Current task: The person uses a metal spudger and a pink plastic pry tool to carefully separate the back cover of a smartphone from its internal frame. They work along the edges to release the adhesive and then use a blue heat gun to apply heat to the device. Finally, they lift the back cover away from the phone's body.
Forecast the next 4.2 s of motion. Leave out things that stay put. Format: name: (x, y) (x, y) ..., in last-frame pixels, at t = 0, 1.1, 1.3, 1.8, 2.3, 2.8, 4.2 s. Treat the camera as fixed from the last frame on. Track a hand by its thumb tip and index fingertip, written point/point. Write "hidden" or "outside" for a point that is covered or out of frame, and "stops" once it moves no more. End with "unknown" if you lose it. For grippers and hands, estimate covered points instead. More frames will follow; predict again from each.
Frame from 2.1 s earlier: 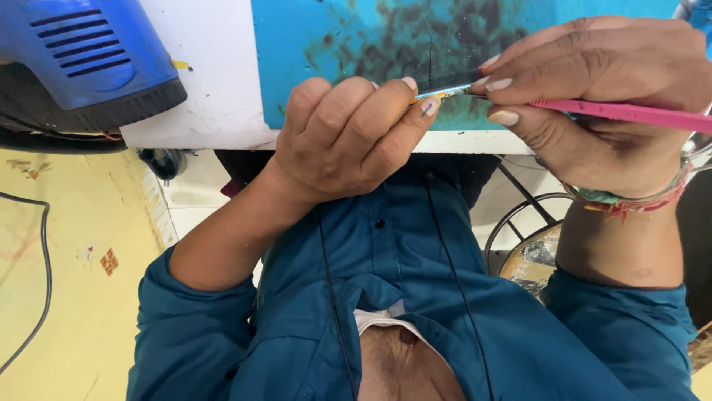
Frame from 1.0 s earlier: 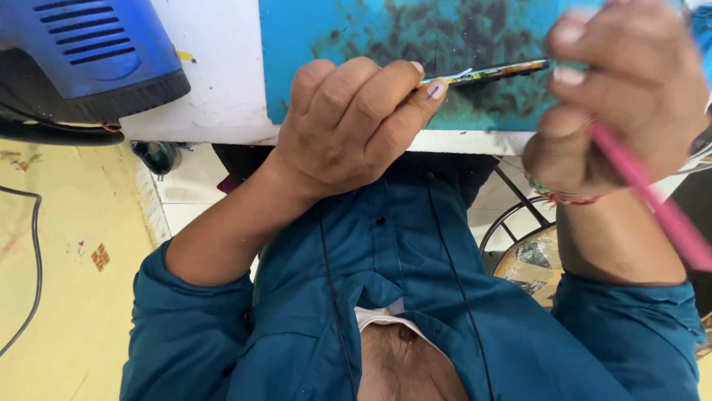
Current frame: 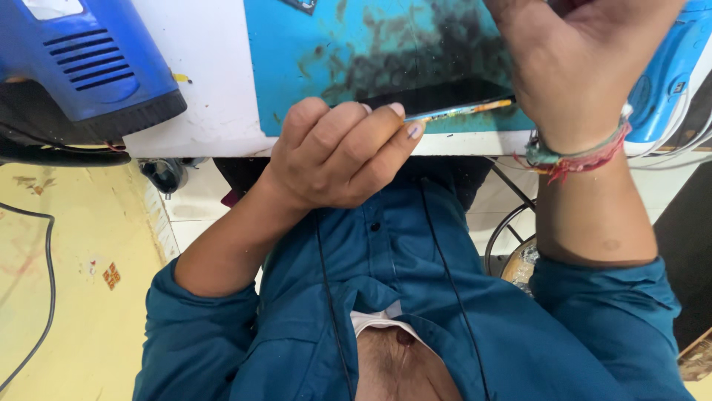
smartphone with back cover off: (409, 107) (416, 96) (415, 87) (414, 85) (414, 80) (413, 78) (423, 100)
pink-handled pry tool: hidden (536, 193) (533, 195) (515, 194) (479, 216) (496, 220) hidden
left hand: (391, 124)/(408, 123) (397, 137)/(390, 129) (398, 132)/(391, 130) (396, 133)/(390, 130) (395, 132)/(390, 129) (395, 130)/(391, 128) (398, 127)/(396, 105)
right hand: (492, 6)/(494, 3) (478, 139)/(499, 127) (472, 138)/(492, 127) (458, 133)/(472, 126) (448, 137)/(458, 131) (451, 134)/(461, 132) (684, 65)/(693, 42)

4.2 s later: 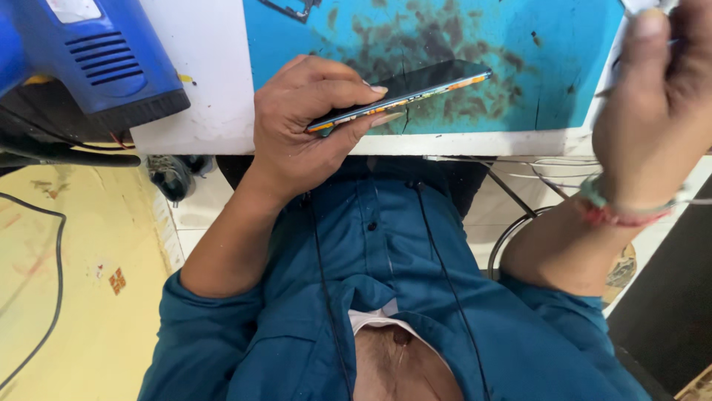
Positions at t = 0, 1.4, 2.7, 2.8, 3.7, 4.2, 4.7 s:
curved metal tweezers: (621, 65) (520, 89) stops
right hand: (633, 61)/(640, 41) (470, 82)/(486, 87) (465, 79)/(487, 84) stops

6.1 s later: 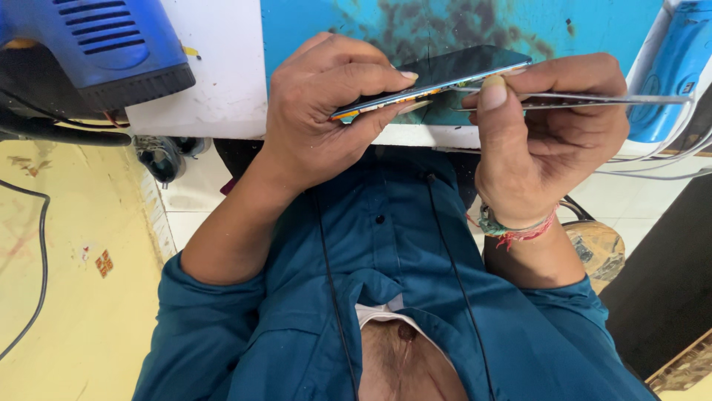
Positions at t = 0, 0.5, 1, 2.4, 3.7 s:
smartphone with back cover off: (432, 79) (433, 78) (436, 79) (423, 58) (421, 60)
curved metal tweezers: (571, 99) (575, 101) (669, 80) (696, 35) (696, 35)
left hand: (406, 103)/(408, 77) (407, 104)/(407, 77) (407, 103)/(410, 77) (389, 77)/(372, 58) (406, 114)/(400, 38)
right hand: (498, 79)/(524, 88) (500, 80)/(526, 88) (619, 62)/(627, 73) (569, 80)/(579, 94) (432, 113)/(469, 63)

